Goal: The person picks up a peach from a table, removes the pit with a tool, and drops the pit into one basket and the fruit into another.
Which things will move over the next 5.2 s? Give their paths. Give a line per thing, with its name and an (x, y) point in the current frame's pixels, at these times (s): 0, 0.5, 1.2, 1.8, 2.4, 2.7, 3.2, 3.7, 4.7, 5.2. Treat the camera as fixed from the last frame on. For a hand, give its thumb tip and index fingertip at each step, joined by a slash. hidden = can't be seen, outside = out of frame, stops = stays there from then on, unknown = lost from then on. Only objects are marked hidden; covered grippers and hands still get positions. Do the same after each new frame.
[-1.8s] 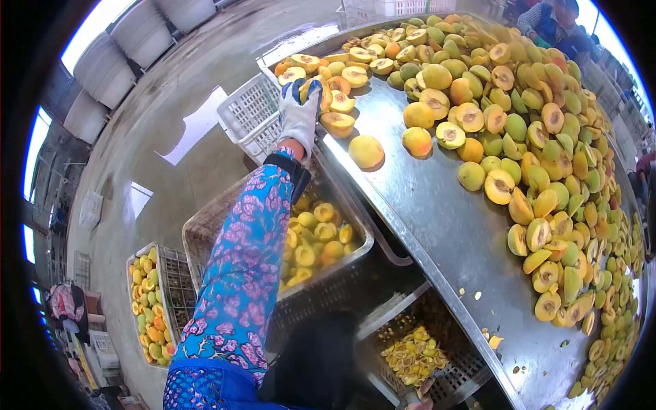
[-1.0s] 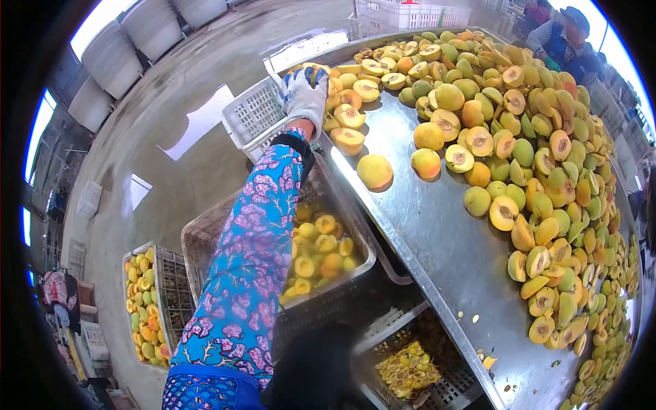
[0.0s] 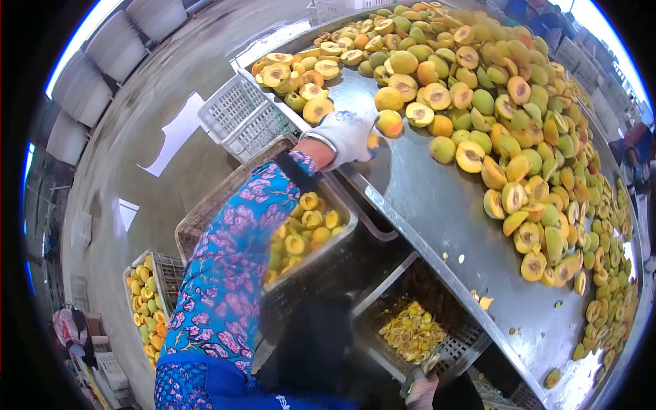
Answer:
wooden-handled pitting tool: (429, 365) (424, 373) (429, 378) (396, 400) (381, 394) (374, 389) (437, 390) (441, 354) (438, 334) (439, 332)
blemished yellow peach half: (370, 141) (400, 233) (420, 335) (386, 402) (384, 400) (379, 384) (334, 225) (347, 133) (336, 128) (336, 128)
red-blushed peach half: (390, 123) (390, 123) (390, 123) (390, 123) (390, 123) (390, 123) (390, 123) (390, 123) (384, 183) (406, 204)
left hand: (370, 152)/(373, 124) (384, 214)/(430, 214) (412, 338)/(453, 316) outside/(420, 398) outside/(408, 392) (385, 393)/(398, 377) (325, 215)/(339, 198) (349, 117)/(350, 108) (452, 100)/(440, 90) (533, 239)/(516, 202)
right hand: (417, 365)/(420, 364) (410, 378)/(410, 378) (399, 394)/(408, 388) outside (362, 405)/(371, 403) (355, 401)/(367, 397) (414, 393)/(412, 393) (420, 361)/(422, 358) (426, 341)/(428, 340) (430, 338)/(426, 343)

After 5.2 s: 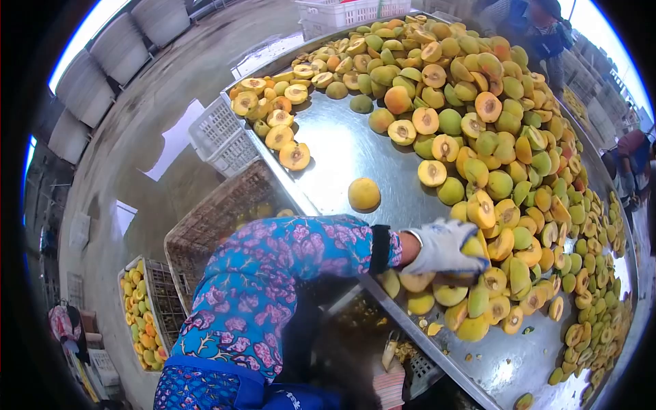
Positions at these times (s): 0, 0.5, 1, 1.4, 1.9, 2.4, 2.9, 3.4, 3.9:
wooden-handled pitting tool: (390, 352) (393, 349) (383, 357) (365, 371) (368, 379) (372, 403) outside (318, 400) (325, 394)
orange-yellow peach half: (364, 194) (364, 194) (364, 194) (364, 194) (354, 251) (338, 334) (320, 389) (318, 391) (321, 383)
red-blushed peach half: (356, 228) (376, 252) (376, 252) hidden hidden hidden hidden hidden hidden
left hand: (481, 271)/(471, 229) (377, 85)/(371, 83) (439, 188)/(426, 150) (461, 267)/(456, 217) (360, 242)/(360, 223) (291, 351)/(344, 346) (297, 385)/(326, 390) (308, 402)/(323, 390) (317, 391)/(328, 382)
right hand: (378, 356)/(377, 360) (382, 352)/(391, 348) (370, 366)/(375, 363) (358, 381)/(356, 378) (353, 386)/(356, 387) (353, 409)/(360, 404) outside (305, 408)/(315, 406) (308, 399)/(315, 401)

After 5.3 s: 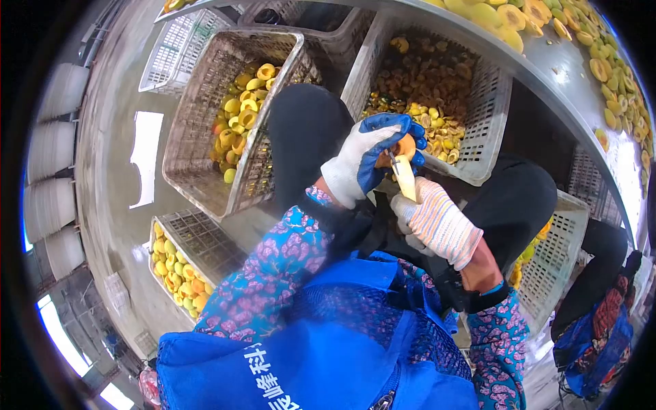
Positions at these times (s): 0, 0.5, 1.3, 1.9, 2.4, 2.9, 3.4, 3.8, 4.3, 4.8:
wooden-handled pitting tool: (404, 175) (407, 175) (400, 165) (406, 167) (412, 187) (422, 194) (422, 183) (421, 201) (419, 188) (436, 190)
orange-yellow peach half: (400, 150) (400, 150) (404, 139) (398, 145) (403, 166) (406, 179) (416, 163) (410, 185) (414, 170) (421, 177)
left hand: (398, 122)/(417, 133) (408, 122)/(425, 133) (395, 108)/(419, 119) (392, 116)/(417, 122) (415, 142)/(430, 154) (430, 159)/(436, 175) (436, 139)/(445, 155) (436, 166)/(441, 184) (430, 149)/(446, 154) (443, 161)/(449, 171)
right hand: (392, 203)/(397, 199) (393, 205)/(395, 205) (384, 191)/(383, 196) (396, 200)/(398, 203) (407, 218)/(403, 226) (422, 224)/(418, 231) (415, 214)/(415, 216) (419, 231)/(422, 234) (424, 212)/(412, 223) (444, 211)/(434, 229)

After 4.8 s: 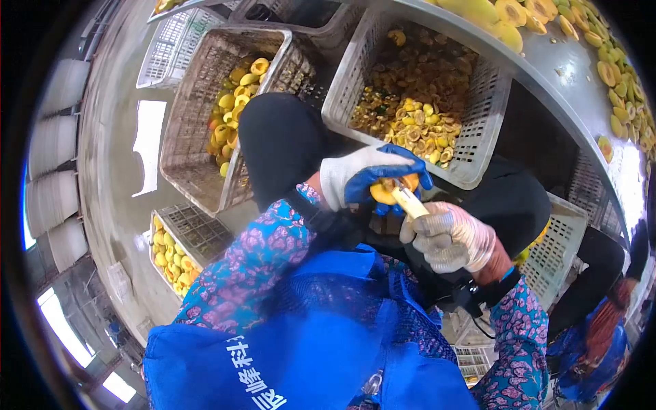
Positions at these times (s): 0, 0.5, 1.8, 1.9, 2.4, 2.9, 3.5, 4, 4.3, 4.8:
wooden-handled pitting tool: (409, 202) (444, 138) (419, 142) (425, 142) (424, 148) (450, 133) (402, 148) (435, 114) (391, 162) (383, 165)
orange-yellow peach half: (395, 188) (384, 112) hidden hidden hidden hidden hidden hidden hidden hidden
pale green-yellow peach half: hidden hidden hidden hidden hidden outside (361, 122) (379, 136) (370, 126) (370, 136)
left hand: (416, 173)/(426, 181) (374, 78)/(403, 83) outside outside outside outside (335, 86)/(380, 84) (349, 102)/(393, 109) (345, 102)/(380, 96) (363, 119)/(380, 114)
right hand: (416, 224)/(405, 241) (426, 155)/(439, 152) (426, 146)/(419, 162) (431, 143)/(423, 160) (415, 145)/(405, 156) (439, 146)/(434, 143) (382, 169)/(392, 161) (414, 135)/(431, 122) (378, 184)/(396, 175) (372, 198)/(388, 182)

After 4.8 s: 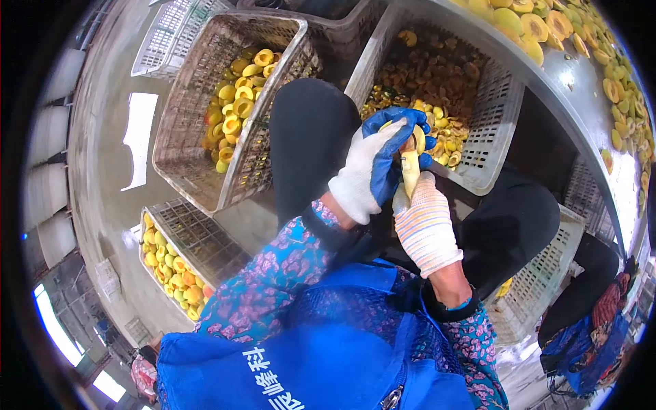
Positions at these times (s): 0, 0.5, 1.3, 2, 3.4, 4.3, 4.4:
wooden-handled pitting tool: (410, 169) (414, 181) (421, 201) (419, 197) (422, 204) (437, 196) (441, 189)
pale green-yellow peach half: (406, 138) (414, 155) (413, 179) (410, 173) (408, 186) (415, 180) (417, 176)
left hand: (403, 120)/(416, 116) (413, 122)/(430, 130) (431, 147)/(438, 159) (422, 132)/(441, 153) (444, 167)/(439, 182) (437, 179)/(445, 170) (431, 180)/(447, 164)
right hand: (397, 203)/(414, 187) (403, 200)/(406, 201) (410, 232)/(413, 230) (407, 229)/(406, 229) (417, 230)/(411, 234) (435, 226)/(434, 232) (439, 220)/(440, 223)

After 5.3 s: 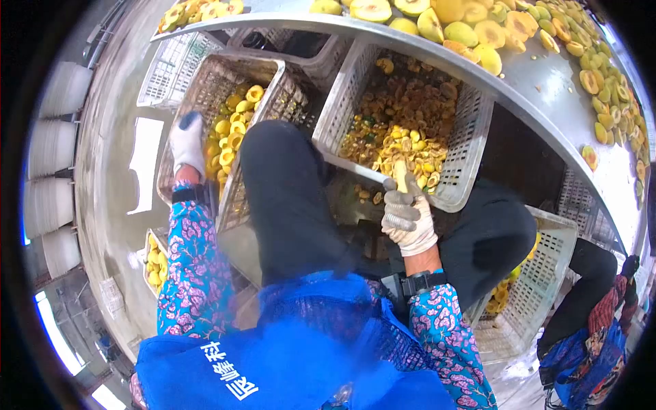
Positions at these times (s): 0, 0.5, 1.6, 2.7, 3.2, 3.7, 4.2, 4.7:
wooden-handled pitting tool: (401, 175) (395, 175) (352, 184) (359, 208) (353, 213) (347, 212) (361, 223) (376, 218)
yellow peach half: (326, 7) hidden (336, 150) (354, 177) (351, 190) (357, 187) (356, 205) (369, 203)
left hand: (199, 117)/(197, 114) outside (298, 126)/(345, 118) (362, 165)/(366, 163) (353, 160)/(372, 170) (358, 161)/(372, 168) (373, 189)/(382, 196) (387, 177)/(396, 190)
right hand: (412, 175)/(397, 184) (399, 182)/(386, 192) (348, 208)/(360, 191) (351, 224)/(358, 222) (340, 237)/(345, 236) (335, 237)/(337, 239) (358, 252)/(359, 254) (376, 245)/(376, 251)

